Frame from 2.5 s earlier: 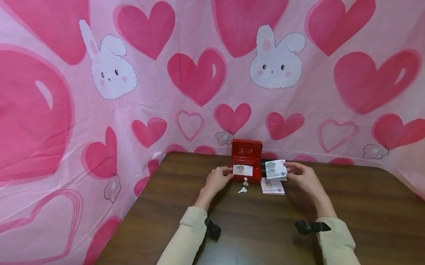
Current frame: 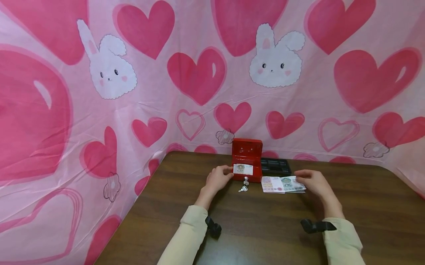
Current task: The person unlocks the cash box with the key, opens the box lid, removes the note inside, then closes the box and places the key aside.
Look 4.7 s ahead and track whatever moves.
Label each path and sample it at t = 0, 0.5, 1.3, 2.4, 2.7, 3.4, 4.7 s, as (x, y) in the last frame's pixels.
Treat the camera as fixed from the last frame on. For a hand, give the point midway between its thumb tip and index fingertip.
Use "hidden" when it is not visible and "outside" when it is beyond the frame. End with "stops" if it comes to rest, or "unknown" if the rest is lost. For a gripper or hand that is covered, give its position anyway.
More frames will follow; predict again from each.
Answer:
right hand: (298, 178) (289, 174) (277, 173) (258, 168) (256, 168) (251, 172) (248, 163)

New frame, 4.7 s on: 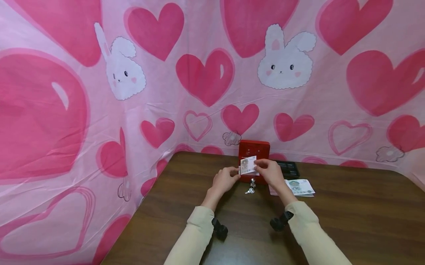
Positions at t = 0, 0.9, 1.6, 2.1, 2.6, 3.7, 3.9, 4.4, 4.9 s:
brown banknote: (248, 165) (259, 168) (270, 176) (277, 182) (285, 196) (286, 205) stops
right hand: (256, 165) (267, 168) (276, 171) (283, 178) (288, 190) (293, 192) (289, 190) (280, 180) (268, 172)

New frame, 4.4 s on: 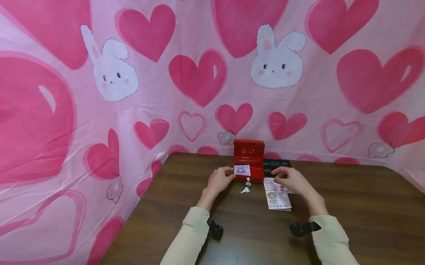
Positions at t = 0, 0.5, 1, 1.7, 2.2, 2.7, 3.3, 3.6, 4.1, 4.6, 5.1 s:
purple banknote: (242, 170) (242, 170) (242, 170) (241, 170) (241, 169) (249, 163) (265, 164) (269, 165) (278, 171) (287, 184) (298, 194)
right hand: (274, 179) (262, 171) (253, 169) (248, 171) (246, 167) (257, 160) (273, 160) (278, 161) (288, 166) (298, 178) (307, 188)

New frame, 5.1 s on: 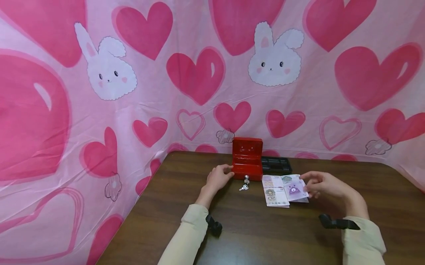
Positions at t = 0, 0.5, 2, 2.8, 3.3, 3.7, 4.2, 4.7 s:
black coin tray: (276, 165) (276, 165) (276, 165) (277, 163) (279, 158) (278, 158) (274, 159) (264, 158)
right hand: (305, 185) (308, 188) (291, 172) (293, 169) (297, 165) (295, 164) (291, 164) (280, 163)

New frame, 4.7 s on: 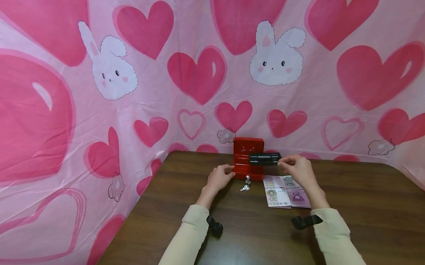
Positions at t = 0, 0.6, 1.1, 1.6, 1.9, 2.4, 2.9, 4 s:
black coin tray: (265, 159) (250, 163) (248, 165) stops
left hand: (235, 171) (234, 170) (234, 171) (234, 172) (233, 173) (231, 165) (236, 150) (234, 153)
right hand: (281, 164) (265, 168) (261, 171) (261, 175) (264, 172) (267, 162) (267, 151) (265, 155)

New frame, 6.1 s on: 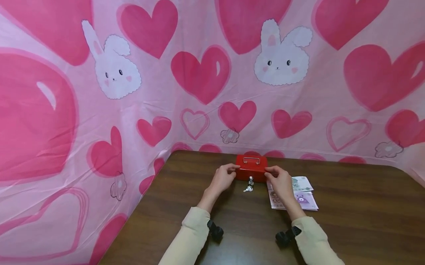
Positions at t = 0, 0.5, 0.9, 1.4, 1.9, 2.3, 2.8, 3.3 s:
right hand: (267, 171) (266, 170) (255, 180) (253, 185) (252, 184) stops

